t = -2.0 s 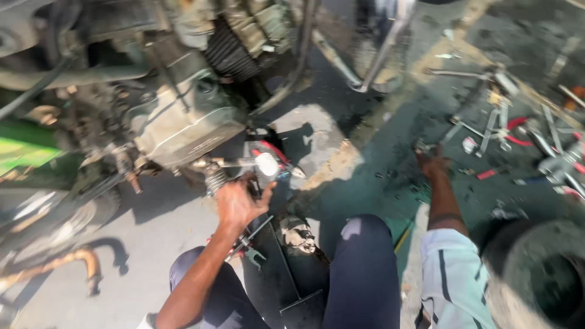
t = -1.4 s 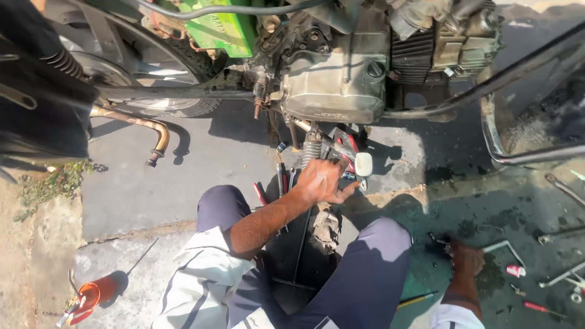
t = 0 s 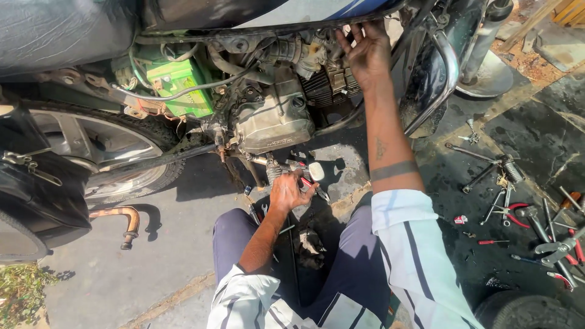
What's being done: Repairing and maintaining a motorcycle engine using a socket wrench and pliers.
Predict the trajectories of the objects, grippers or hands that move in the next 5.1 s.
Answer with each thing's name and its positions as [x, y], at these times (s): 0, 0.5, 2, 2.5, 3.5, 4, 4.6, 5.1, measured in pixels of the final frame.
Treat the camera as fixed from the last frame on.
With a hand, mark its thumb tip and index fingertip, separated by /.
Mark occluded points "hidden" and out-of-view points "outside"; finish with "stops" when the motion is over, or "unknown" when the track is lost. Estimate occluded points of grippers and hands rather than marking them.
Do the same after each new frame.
black control cable with metal end: hidden hidden [274, 63] [273, 80] [302, 94] [293, 74] stops
black sleeved wire: hidden hidden hidden hidden hidden [326, 84] [277, 43] [253, 50]
left hand: [317, 187]/[302, 177] [317, 183]/[300, 179] [319, 182]/[304, 166] [318, 185]/[306, 167] [316, 187]/[304, 174] [317, 185]/[304, 170] stops
right hand: [365, 24]/[367, 14] [422, 25]/[423, 28] [227, 107]/[223, 88] [255, 145]/[256, 137] [288, 155]/[297, 145] [329, 81]/[329, 83] [326, 14]/[330, 27] [263, 40]/[260, 42]

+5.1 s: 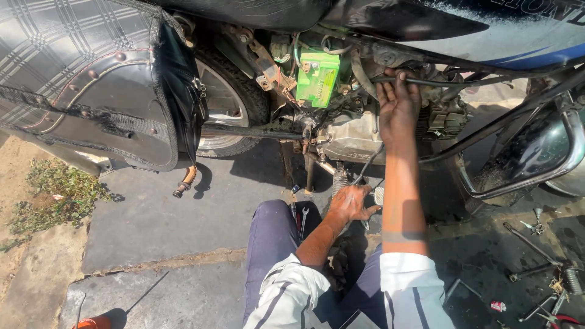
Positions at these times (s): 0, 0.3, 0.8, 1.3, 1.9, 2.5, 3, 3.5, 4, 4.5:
black sleeved wire: [388, 80] [387, 82] [387, 91] [352, 106] [349, 111] [348, 109] [347, 112] [354, 114] [350, 113] [337, 118]
left hand: [377, 211]/[367, 192] [376, 214]/[370, 194] [374, 214]/[370, 201] [339, 170]/[332, 164] [328, 134]/[332, 126] [336, 126]/[336, 121] [339, 125]/[339, 117] [346, 127]/[342, 122] [340, 130]/[342, 122] [326, 139]/[325, 138]
right hand: [403, 75]/[398, 75] [395, 96]/[399, 97] [356, 110]/[359, 107] [340, 119]/[346, 109] [354, 112]/[362, 99] [364, 97]/[363, 97] [356, 102]/[355, 100] [365, 94]/[364, 93] [364, 93]/[366, 96] [354, 108]/[356, 118]

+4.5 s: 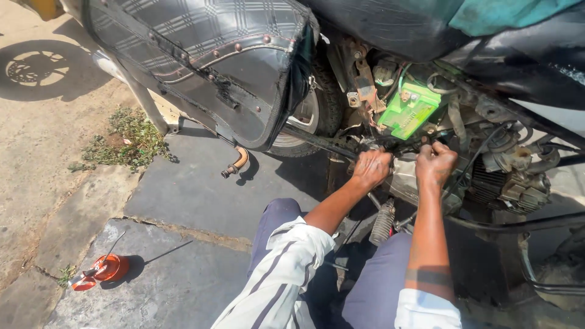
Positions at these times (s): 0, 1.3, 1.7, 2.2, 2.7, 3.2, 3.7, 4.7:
left hand: [386, 166]/[385, 164] [395, 158]/[379, 162] [375, 186]/[371, 162] [366, 165]/[368, 164] [378, 163]/[373, 155] [392, 158]/[386, 153] [397, 156]/[393, 151] [397, 156]/[400, 149]
right hand: [426, 144]/[425, 154] [404, 156]/[398, 145] [403, 158]/[399, 149] [408, 158]/[403, 148] [407, 157]/[404, 150] [405, 157]/[400, 151] [416, 151]/[420, 150] [426, 135]/[425, 149]

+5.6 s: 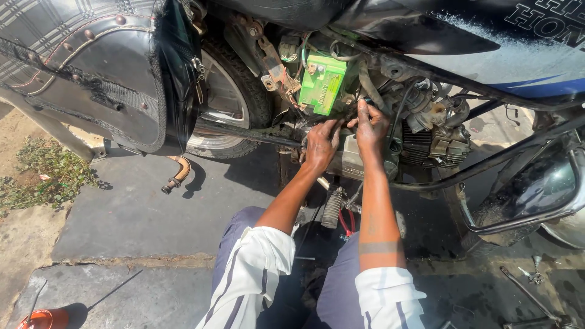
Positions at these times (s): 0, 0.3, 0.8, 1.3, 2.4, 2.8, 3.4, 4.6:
left hand: [340, 127]/[340, 118] [348, 126]/[345, 114] [346, 121]/[342, 112] [348, 124]/[340, 117] [348, 127]/[342, 118] [353, 133]/[343, 118] [331, 124]/[327, 116] [346, 130]/[334, 121]

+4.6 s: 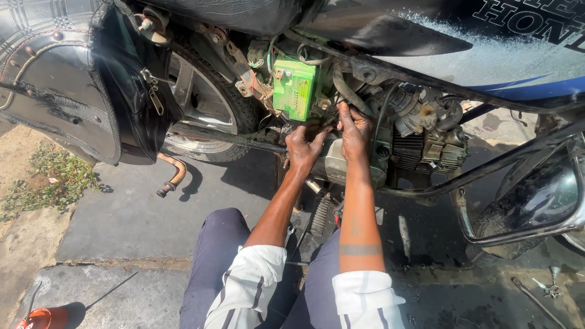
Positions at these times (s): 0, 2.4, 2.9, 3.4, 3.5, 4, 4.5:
sliding T-handle socket wrench: [292, 263] [292, 263] [261, 243] [286, 212] [283, 203] [282, 171] [289, 177]
right hand: [342, 106]/[336, 107] [331, 124]/[335, 118] [281, 235]/[279, 231] [278, 216]/[284, 228] [281, 196]/[284, 216] [292, 169]/[297, 157] [315, 163]/[298, 165]

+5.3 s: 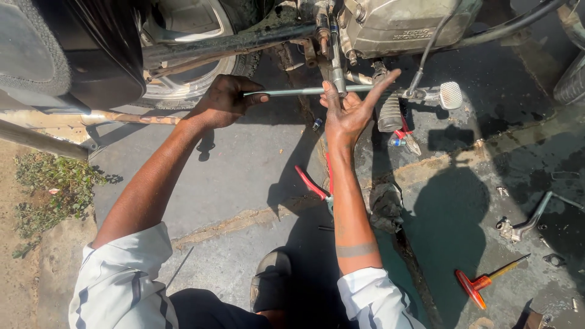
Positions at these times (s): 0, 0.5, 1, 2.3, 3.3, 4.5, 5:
sliding T-handle socket wrench: [335, 89] [323, 77] [317, 78] [360, 86] [342, 81] [341, 78] [346, 83]
left hand: [267, 98]/[263, 96] [256, 48]/[251, 42] [233, 52]/[260, 63] [326, 83]/[336, 104] [291, 88]/[298, 95] [324, 96]/[346, 102] [327, 84]/[337, 84]
right hand: [328, 83]/[385, 76] [315, 86]/[346, 70] [322, 65]/[333, 61] [342, 62]/[321, 77] [338, 65]/[351, 59] [333, 60]/[341, 57] [411, 62]/[420, 59]

